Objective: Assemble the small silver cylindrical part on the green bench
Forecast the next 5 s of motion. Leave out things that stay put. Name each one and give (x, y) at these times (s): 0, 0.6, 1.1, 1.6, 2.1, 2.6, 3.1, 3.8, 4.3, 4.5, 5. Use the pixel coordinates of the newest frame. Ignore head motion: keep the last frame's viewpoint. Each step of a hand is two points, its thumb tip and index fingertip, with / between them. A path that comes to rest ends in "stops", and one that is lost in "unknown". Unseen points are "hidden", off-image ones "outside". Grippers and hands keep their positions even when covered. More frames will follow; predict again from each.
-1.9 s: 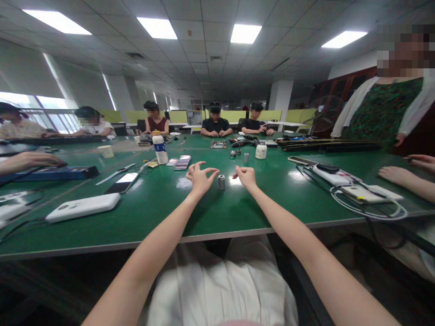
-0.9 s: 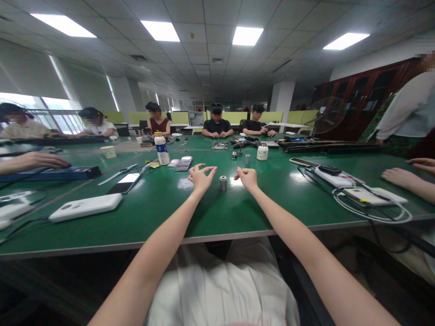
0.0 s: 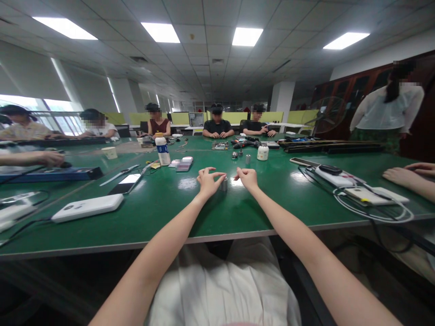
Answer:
left hand: (224, 176)/(224, 175) (223, 176)/(224, 175) (225, 177)/(224, 175) (223, 175)/(224, 175) (217, 170)/(216, 171) (211, 182)/(207, 183) (222, 174)/(222, 173) (222, 176)/(223, 175) (217, 170)/(220, 172) (206, 165)/(211, 178) (204, 167)/(206, 180)
right hand: (236, 167)/(234, 179) (235, 167)/(234, 179) (241, 162)/(238, 174) (241, 162)/(249, 174) (239, 165)/(252, 176) (244, 160)/(254, 175) (242, 162)/(252, 176) (228, 173)/(229, 174) (223, 177)/(224, 172) (222, 176)/(222, 170) (232, 185)/(232, 180)

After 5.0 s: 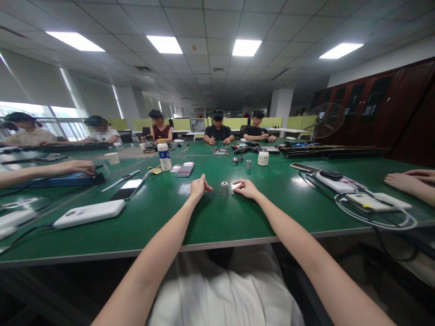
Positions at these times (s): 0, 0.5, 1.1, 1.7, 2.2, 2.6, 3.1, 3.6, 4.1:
left hand: (206, 172)/(207, 185) (204, 180)/(211, 175) (203, 178)/(208, 179) (207, 179)/(208, 180) (219, 178)/(221, 176) (226, 182)/(226, 181) (217, 178)/(217, 178) (212, 189)/(209, 189) (218, 180)/(217, 180)
right hand: (233, 190)/(233, 185) (232, 187)/(232, 182) (226, 183)/(224, 178) (226, 181)/(224, 178) (238, 166)/(229, 172) (242, 171)/(242, 191) (239, 174)/(233, 186) (234, 181)/(229, 186) (236, 199)/(235, 205)

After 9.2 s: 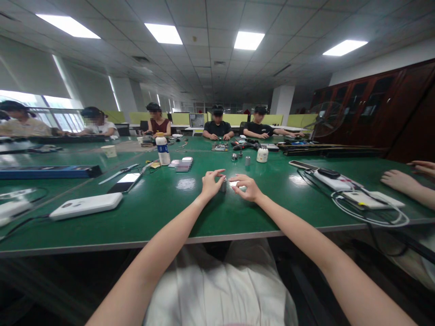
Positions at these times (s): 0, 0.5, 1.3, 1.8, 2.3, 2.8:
left hand: (224, 177)/(226, 170) (211, 176)/(212, 173) (214, 176)/(212, 172) (224, 176)/(224, 171) (223, 177)/(223, 170) (220, 173)/(219, 168)

